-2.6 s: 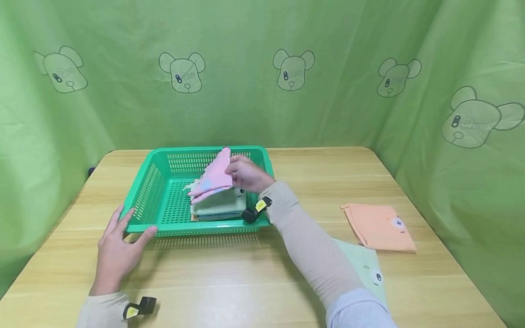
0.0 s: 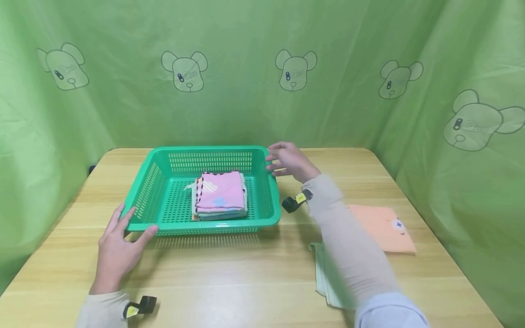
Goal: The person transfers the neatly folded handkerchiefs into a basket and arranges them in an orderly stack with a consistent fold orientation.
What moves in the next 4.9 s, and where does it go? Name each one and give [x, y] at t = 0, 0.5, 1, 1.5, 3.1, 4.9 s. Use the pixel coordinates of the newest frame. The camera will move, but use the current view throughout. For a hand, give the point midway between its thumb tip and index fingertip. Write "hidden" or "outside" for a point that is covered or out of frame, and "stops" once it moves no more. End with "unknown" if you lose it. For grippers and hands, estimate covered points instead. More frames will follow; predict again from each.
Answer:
orange bear handkerchief: [383, 227] [383, 227] [383, 227] [383, 227] [377, 227] [375, 209]
right hand: [282, 151] [309, 153] [333, 155] [352, 161] [405, 218] [399, 203]

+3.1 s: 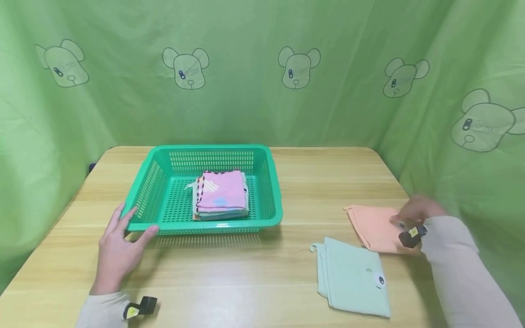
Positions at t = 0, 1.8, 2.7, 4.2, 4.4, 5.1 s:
orange bear handkerchief: [381, 229] [380, 210] [381, 203] [367, 185] [362, 182] [347, 175]
right hand: [409, 219] [403, 204] [402, 192] [391, 171] [386, 169] [371, 161]

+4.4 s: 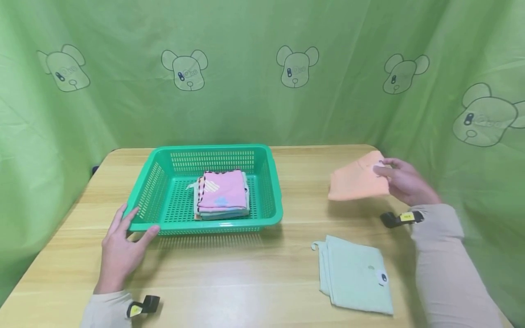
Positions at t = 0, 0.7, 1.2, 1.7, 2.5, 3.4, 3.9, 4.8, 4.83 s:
orange bear handkerchief: [361, 179] [346, 172] [338, 169] [330, 165] [311, 157] [286, 156] [272, 156] [234, 162] [233, 162]
right hand: [387, 166] [371, 159] [364, 154] [355, 148] [338, 141] [311, 140] [296, 140] [261, 144] [260, 145]

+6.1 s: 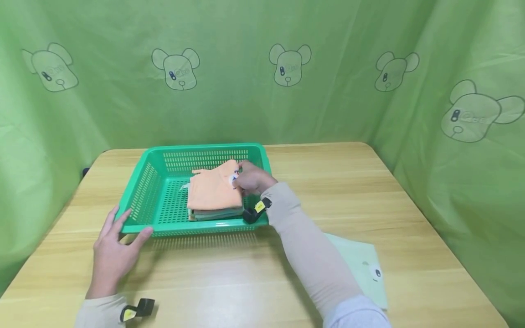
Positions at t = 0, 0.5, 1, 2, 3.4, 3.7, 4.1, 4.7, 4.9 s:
light green bear handkerchief: [361, 267] [361, 267] [361, 267] [361, 267] [337, 261] [322, 233] [322, 203] [330, 189] [332, 188]
right hand: [248, 176] [248, 178] [247, 171] [278, 158] [337, 238] [332, 220] [332, 202] [356, 188] [358, 189]

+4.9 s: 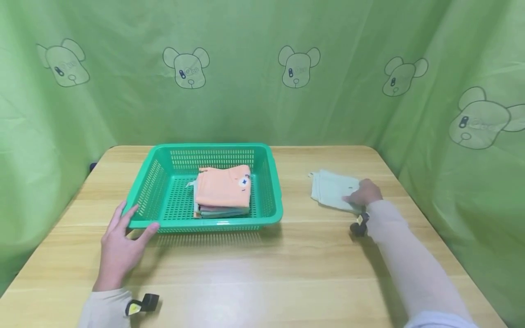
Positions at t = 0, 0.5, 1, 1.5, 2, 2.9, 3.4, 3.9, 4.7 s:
light green bear handkerchief: [336, 190] [334, 187] [332, 184] [331, 178] [325, 170] [318, 157] [310, 151] [299, 145] [281, 143]

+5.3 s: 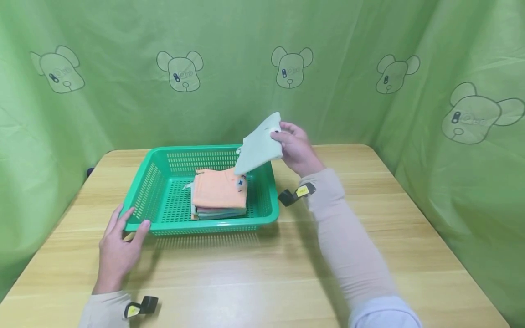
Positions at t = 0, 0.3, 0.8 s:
light green bear handkerchief: [260, 146] [249, 149] hidden
right hand: [286, 130] [276, 132] unknown

